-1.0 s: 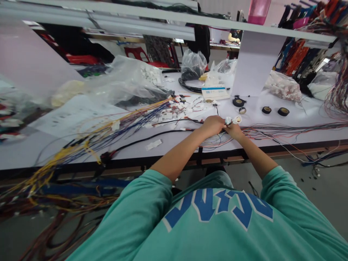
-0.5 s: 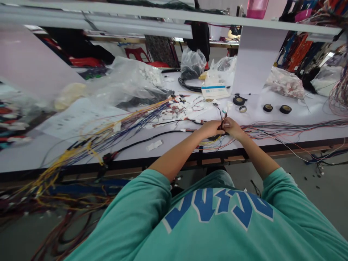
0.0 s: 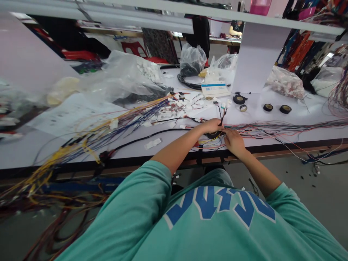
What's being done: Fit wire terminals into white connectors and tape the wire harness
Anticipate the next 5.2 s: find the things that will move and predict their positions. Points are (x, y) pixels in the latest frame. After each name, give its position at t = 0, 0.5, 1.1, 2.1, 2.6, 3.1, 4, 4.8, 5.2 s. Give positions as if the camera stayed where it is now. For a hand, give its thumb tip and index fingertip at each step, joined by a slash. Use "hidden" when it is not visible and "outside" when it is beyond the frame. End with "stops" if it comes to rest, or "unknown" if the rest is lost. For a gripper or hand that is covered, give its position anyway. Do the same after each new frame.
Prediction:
left hand: (224, 129)/(222, 132) (225, 130)/(223, 130) (220, 128)/(218, 131) (223, 129)/(225, 131) (222, 128)/(224, 129) (219, 125)/(221, 123) (217, 131)/(217, 129) (196, 145)/(196, 144) (197, 134)/(198, 131)
right hand: (225, 138)/(220, 131) (225, 140)/(219, 137) (212, 141)/(208, 136) (225, 127)/(225, 127) (225, 129)/(226, 132) (233, 110)/(231, 113) (234, 113)/(232, 114) stops

